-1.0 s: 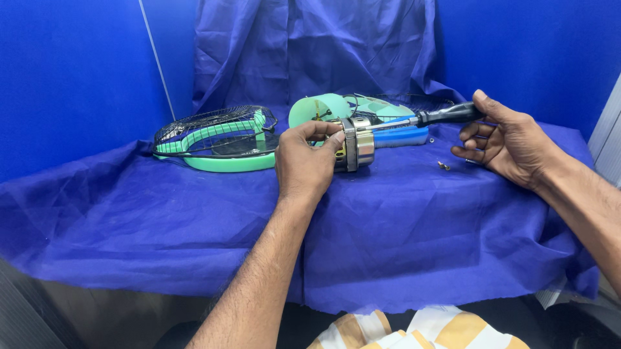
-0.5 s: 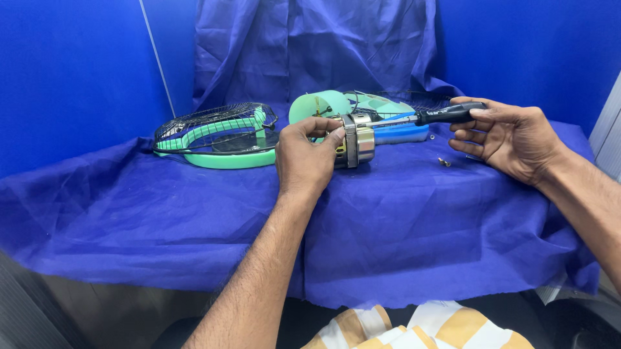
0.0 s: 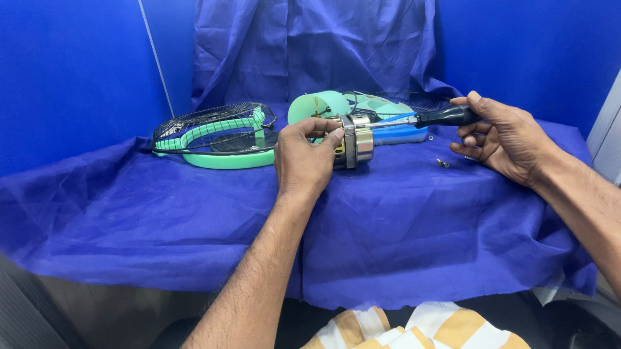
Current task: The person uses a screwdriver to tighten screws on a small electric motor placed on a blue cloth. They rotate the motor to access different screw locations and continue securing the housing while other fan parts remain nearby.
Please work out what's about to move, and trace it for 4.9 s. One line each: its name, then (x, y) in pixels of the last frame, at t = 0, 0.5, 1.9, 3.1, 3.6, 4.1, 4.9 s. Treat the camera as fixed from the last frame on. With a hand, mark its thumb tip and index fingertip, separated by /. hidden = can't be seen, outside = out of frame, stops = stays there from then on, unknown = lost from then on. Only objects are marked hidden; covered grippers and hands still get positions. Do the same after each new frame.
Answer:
right hand: (474, 96)/(454, 106) (480, 96)/(468, 113) (473, 103)/(457, 116) (475, 106)/(457, 108) (474, 119)/(453, 106) (472, 105)/(453, 114) (479, 92)/(465, 113)

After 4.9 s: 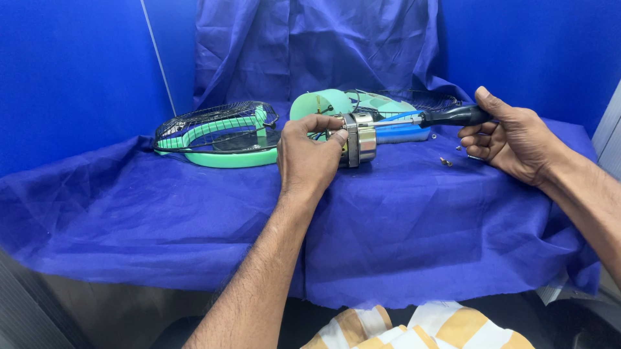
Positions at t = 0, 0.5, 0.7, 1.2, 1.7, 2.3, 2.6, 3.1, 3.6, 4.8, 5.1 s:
right hand: (482, 91)/(468, 112) (482, 92)/(468, 113) (475, 101)/(455, 110) (480, 98)/(458, 109) (482, 93)/(469, 110) (480, 93)/(467, 109) (484, 105)/(466, 100) (486, 87)/(472, 109) (483, 90)/(468, 114) (485, 88)/(468, 121) (480, 96)/(468, 116)

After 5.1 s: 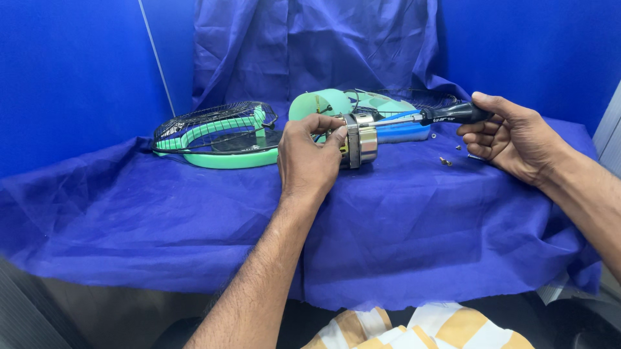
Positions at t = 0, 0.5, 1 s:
black-handled screwdriver: (429, 115) (433, 114) (445, 106)
right hand: (481, 96)/(470, 116) (489, 94)/(478, 111) (503, 92)/(480, 107)

